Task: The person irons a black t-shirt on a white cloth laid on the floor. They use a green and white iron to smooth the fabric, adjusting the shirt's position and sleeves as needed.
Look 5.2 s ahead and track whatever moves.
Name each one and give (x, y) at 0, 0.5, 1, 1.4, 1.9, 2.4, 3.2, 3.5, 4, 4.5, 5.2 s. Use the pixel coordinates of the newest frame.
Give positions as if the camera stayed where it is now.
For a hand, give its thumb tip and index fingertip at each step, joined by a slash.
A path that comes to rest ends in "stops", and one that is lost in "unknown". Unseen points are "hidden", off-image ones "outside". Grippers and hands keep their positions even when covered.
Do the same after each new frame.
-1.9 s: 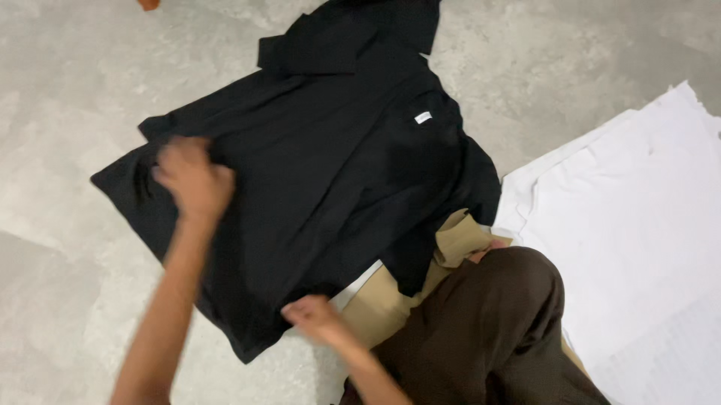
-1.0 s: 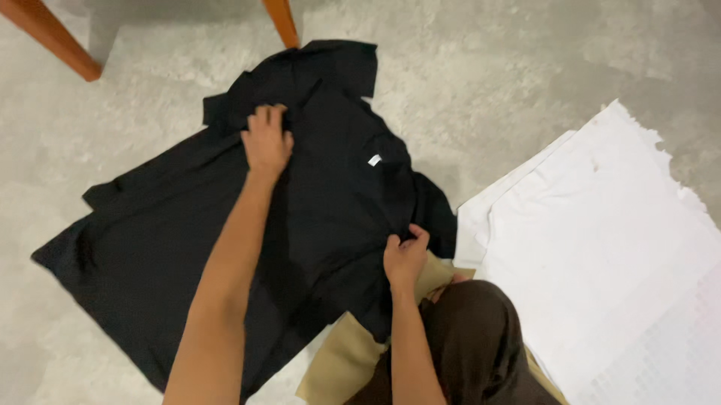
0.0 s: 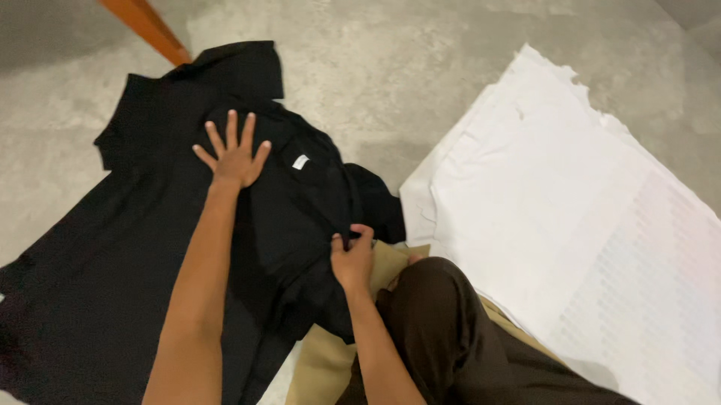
black t-shirt: (169, 242) (356, 190) stops
black t-shirt: hidden outside outside outside outside outside outside (533, 201) (572, 201) (573, 218) (630, 228)
left hand: (266, 145)/(251, 118) (405, 151)/(417, 139) outside outside outside outside outside (457, 98)/(483, 91) (485, 232)/(506, 215) (458, 226)/(434, 223) (536, 164)/(556, 135)
right hand: (335, 237)/(352, 230) (532, 233)/(529, 218) outside outside outside outside (551, 250)/(563, 235) (438, 218)/(429, 207) (620, 321)/(627, 308) (629, 316)/(634, 318) (716, 282)/outside

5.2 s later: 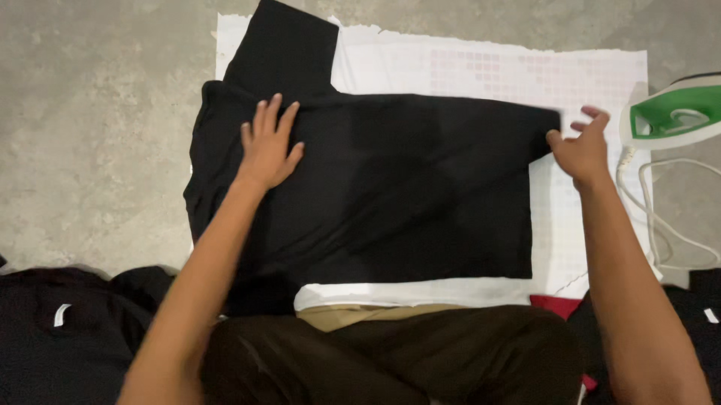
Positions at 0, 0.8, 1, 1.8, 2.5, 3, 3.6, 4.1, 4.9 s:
black t-shirt: (366, 186) (373, 194) (376, 195) (392, 203) (396, 203) (390, 202) (384, 204) (366, 202) (388, 216)
green and white iron: (678, 115) (678, 115) (678, 115) (678, 115) (678, 115) (678, 115) (678, 115) (678, 115) outside
left hand: (300, 145)/(295, 104) (205, 229)/(193, 218) (220, 241)/(228, 239) (267, 136)/(244, 107) (245, 126)/(232, 125) (241, 135)/(218, 111) (267, 227)/(258, 194) (256, 221)/(247, 183) (304, 252)/(316, 222)
right hand: (552, 132)/(583, 113) (569, 211)/(573, 203) (564, 233)/(568, 228) (535, 141)/(549, 145) (551, 115)/(554, 113) (545, 159)/(568, 134) (535, 231)/(546, 223) (544, 259)/(554, 248) (676, 135)/(696, 122)

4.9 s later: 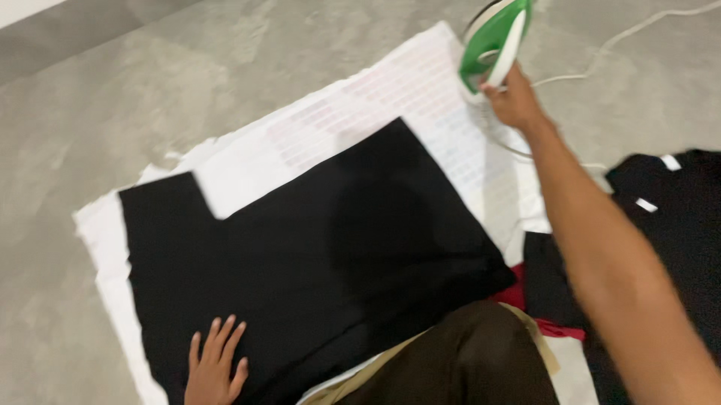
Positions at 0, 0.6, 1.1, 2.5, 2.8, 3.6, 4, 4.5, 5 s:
green and white iron: (496, 43) (208, 202) (199, 236) (183, 188) (177, 180) (192, 281) (212, 310) (202, 294) (261, 251)
left hand: (246, 357)/(243, 324) (181, 337)/(150, 316) (181, 341)/(165, 315) (181, 339)/(153, 320) (181, 339)/(153, 320) (150, 357)/(123, 352) (181, 371)/(166, 364) (178, 377)/(157, 364) (182, 377)/(159, 359)
right hand: (482, 84)/(489, 67) (182, 221)/(191, 199) (161, 259)/(179, 229) (137, 199)/(175, 181) (127, 182)/(165, 169) (142, 311)/(175, 273) (173, 347)/(201, 309) (160, 327)/(189, 291) (231, 270)/(251, 244)

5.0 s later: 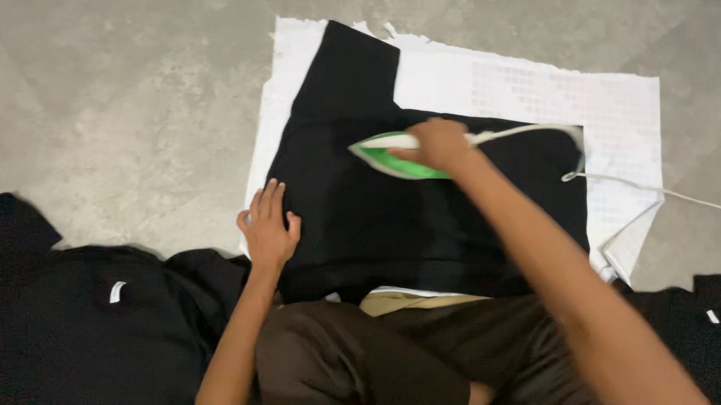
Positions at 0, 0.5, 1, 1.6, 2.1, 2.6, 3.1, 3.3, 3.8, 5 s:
green and white iron: (406, 155) (437, 162) (510, 168) (428, 146) (491, 140) (518, 145) (504, 135) (487, 141) (526, 138) (491, 140)
left hand: (289, 215)/(283, 186) (308, 182)/(304, 155) (316, 185)/(304, 153) (316, 188)/(306, 154) (312, 189)/(321, 156) (317, 181)/(314, 153) (309, 188)/(311, 156) stops
right hand: (393, 151)/(411, 143) (422, 160)/(449, 160) (499, 164)/(525, 171) (406, 144)/(433, 146) (471, 134)/(504, 145) (502, 140)/(524, 149) (489, 125)/(510, 133) (467, 144)/(503, 147) (508, 120)/(536, 140) (473, 137)/(501, 145)

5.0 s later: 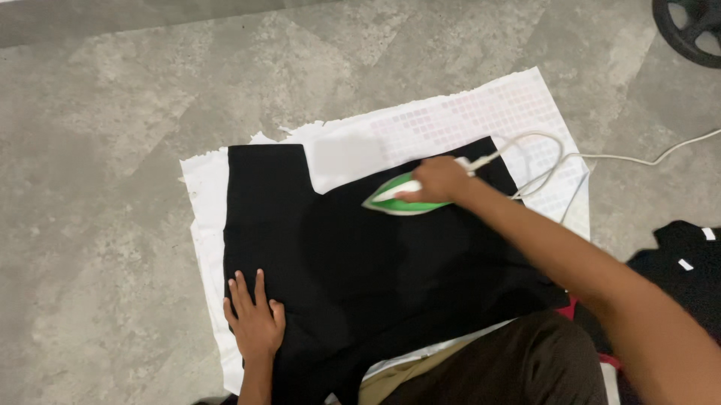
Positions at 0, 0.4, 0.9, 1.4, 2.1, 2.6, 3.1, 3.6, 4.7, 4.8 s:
green and white iron: (413, 191) (457, 168) (372, 213) (419, 199) (329, 220) (445, 199) (330, 235) (422, 202) (476, 198) (480, 198)
right hand: (396, 198)/(426, 189) (441, 171)/(470, 164) (354, 223)/(381, 208) (406, 210)/(432, 195) (303, 230)/(336, 214) (427, 204)/(453, 197) (299, 247)/(335, 230) (407, 207)/(434, 194) (458, 196)/(489, 195) (464, 191)/(489, 190)

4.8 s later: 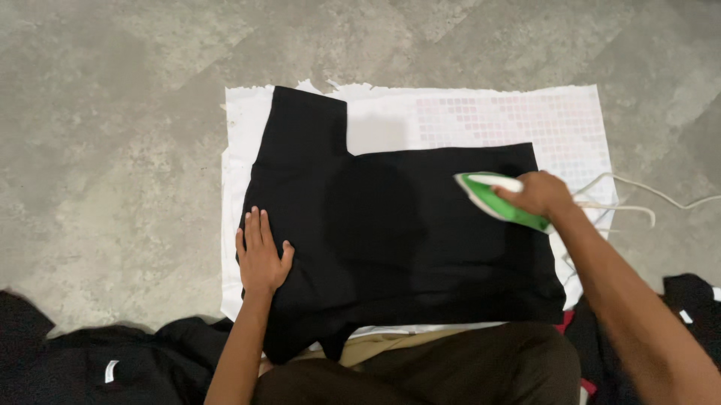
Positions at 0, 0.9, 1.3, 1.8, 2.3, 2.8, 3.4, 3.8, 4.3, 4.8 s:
green and white iron: (505, 199) (320, 205) (400, 205) (425, 198) (336, 211) (495, 216) (314, 231) (310, 226) (434, 221) (327, 240)
left hand: (287, 242)/(264, 212) (285, 244)/(260, 213) (287, 246)/(260, 215) (288, 243)/(262, 213) (285, 244)/(259, 214) (289, 244)/(263, 215) (282, 271)/(234, 235) stops
right hand: (491, 188)/(515, 195) (298, 218)/(328, 199) (386, 210)/(415, 200) (411, 200)/(437, 198) (317, 223)/(346, 207) (484, 216)/(508, 215) (286, 236)/(322, 224) (279, 228)/(318, 217) (414, 216)/(444, 214) (298, 241)/(334, 233)

